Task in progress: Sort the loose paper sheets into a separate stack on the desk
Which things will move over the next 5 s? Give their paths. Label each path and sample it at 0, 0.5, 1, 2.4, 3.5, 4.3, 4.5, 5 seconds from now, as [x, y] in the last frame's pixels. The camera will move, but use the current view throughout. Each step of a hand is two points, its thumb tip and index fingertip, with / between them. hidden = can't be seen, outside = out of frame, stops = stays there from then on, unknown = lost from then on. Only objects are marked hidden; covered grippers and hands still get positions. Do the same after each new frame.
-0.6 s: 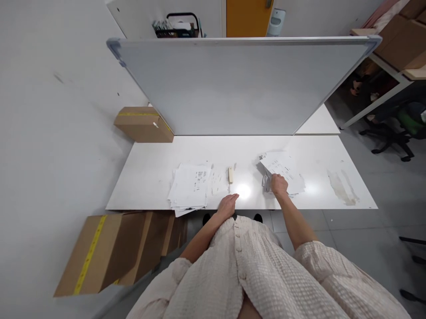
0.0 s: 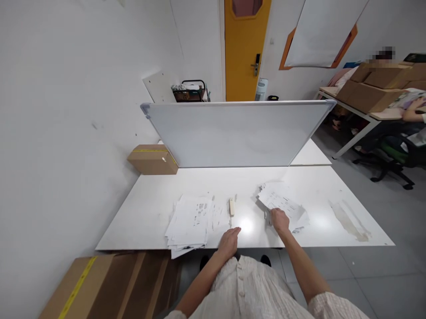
white sheet with printed table: [280, 200] [279, 200] [297, 200] [252, 236] [264, 260] [254, 260] [254, 256] [274, 259]
dark smartphone: hidden hidden hidden [281, 247] [312, 278] [311, 239] stops
left hand: [236, 235]/[241, 227] [240, 237]/[244, 230] [256, 224]/[257, 223] [239, 238]/[239, 234] [248, 250]/[247, 243] [238, 251]/[238, 243] [238, 251]/[236, 243] [255, 255]/[254, 247]
right hand: [272, 209]/[271, 214] [284, 204]/[284, 206] [310, 201]/[309, 202] [268, 267]/[265, 266] [305, 290]/[327, 289] [302, 238]/[318, 240] [305, 239]/[319, 239] [306, 241]/[320, 239]

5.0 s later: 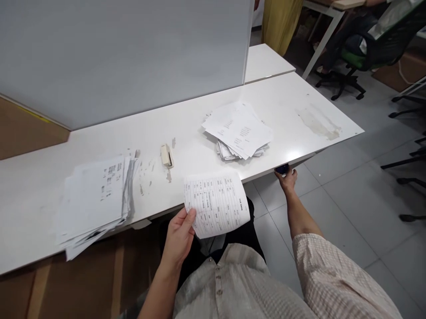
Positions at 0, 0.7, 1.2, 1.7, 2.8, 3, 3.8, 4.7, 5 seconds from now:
white sheet with printed table: [216, 204] [218, 205] [189, 208] [154, 188] [158, 233] [157, 216] [179, 196] [197, 188] [198, 182]
dark smartphone: [282, 169] [280, 170] [216, 76] stops
left hand: [194, 209]/[197, 199] [197, 208]/[202, 201] [164, 214]/[173, 204] [129, 202]/[144, 197] [99, 243]/[120, 228] [112, 235]/[117, 220] [149, 204]/[156, 198] [161, 200]/[164, 186] [162, 200]/[169, 188]
right hand: [276, 172]/[289, 166] [279, 176]/[286, 169] [300, 176]/[305, 176] [168, 180]/[173, 176] [185, 205]/[184, 201] [204, 196]/[200, 194] [202, 189]/[202, 177] [217, 186]/[218, 184] [217, 187]/[220, 182]

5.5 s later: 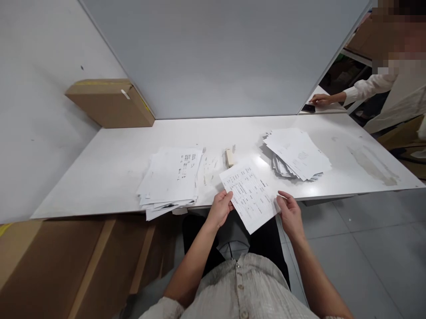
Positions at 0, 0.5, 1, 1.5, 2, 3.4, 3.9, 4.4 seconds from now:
white sheet with printed table: [252, 193] [250, 199] [251, 196] [250, 193] [253, 198] [250, 188] [210, 183] [164, 181]
left hand: [236, 190]/[238, 190] [235, 191]/[239, 191] [233, 190]/[236, 186] [235, 194]/[232, 185] [235, 196]/[230, 184] [221, 176]/[229, 163] unknown
right hand: [278, 197]/[277, 192] [270, 193]/[269, 187] [263, 188]/[259, 187] [263, 188]/[260, 187] [262, 185]/[260, 183] [260, 178]/[259, 176] [225, 168]/[221, 161] [217, 165]/[216, 157]

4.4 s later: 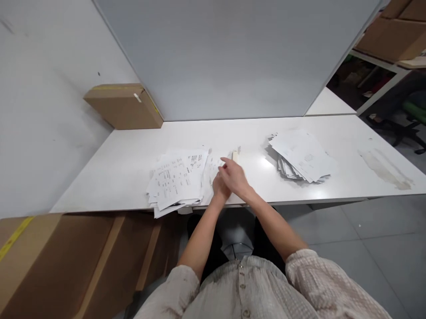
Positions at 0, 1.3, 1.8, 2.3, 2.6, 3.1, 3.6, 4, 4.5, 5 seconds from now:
blank white sheet: [301, 154] [297, 150] [321, 146] [268, 186] [261, 185] [260, 187] [259, 186] [255, 186] hidden hidden
white sheet with paragraphs of text: hidden hidden hidden [307, 152] [301, 149] [300, 149] [300, 155] [295, 180] [256, 187] [257, 172]
left hand: [230, 176]/[229, 163] [227, 175]/[226, 161] [226, 174]/[224, 161] [243, 181]/[247, 182] [243, 179]/[244, 179] [243, 181]/[245, 180] [242, 180]/[244, 178] [241, 179]/[244, 177] [241, 180]/[244, 177] [239, 176]/[241, 169]
right hand: [222, 166]/[221, 157] [291, 158]/[289, 162] [339, 151]/[333, 150] [284, 183]/[279, 187] [289, 163]/[291, 156] [296, 163]/[294, 165] [321, 153]/[315, 152] [312, 169]/[308, 172] [270, 181]/[273, 176] [271, 173]/[269, 173]

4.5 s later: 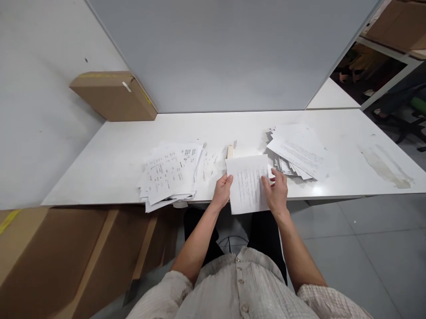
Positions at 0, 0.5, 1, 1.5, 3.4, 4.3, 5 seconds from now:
white sheet with paragraphs of text: [250, 183] [250, 169] [256, 200] [249, 185] [180, 171] stops
white sheet with faint text: [297, 149] [297, 149] [297, 149] [297, 149] [297, 149] [295, 145] [261, 188]
left hand: [234, 176]/[238, 172] [230, 172]/[234, 164] [235, 186]/[237, 181] [223, 168]/[225, 158] [223, 170]/[228, 158] [220, 170]/[228, 157] [235, 184]/[243, 174]
right hand: [265, 177]/[268, 172] [265, 170]/[263, 169] [268, 192]/[266, 189] [259, 180]/[257, 180] [216, 159]/[217, 155] [289, 162]/[287, 166] [279, 171]/[274, 174]

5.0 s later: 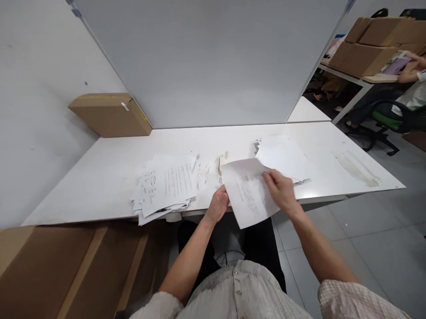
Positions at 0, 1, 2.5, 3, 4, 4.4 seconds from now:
white sheet with faint text: [249, 191] [224, 198] hidden hidden hidden hidden
white printed form with bold heading: [282, 157] [259, 193] [236, 170] [233, 174] [241, 191] [240, 192]
left hand: [227, 190]/[235, 181] [223, 185]/[226, 184] [214, 175]/[218, 176] [215, 177]/[219, 177] [215, 178]/[224, 167] [217, 178]/[224, 168]
right hand: [264, 175]/[261, 179] [272, 169]/[271, 174] [250, 168]/[251, 164] [244, 174]/[243, 170] [247, 184]/[247, 186] [247, 184]/[247, 185]

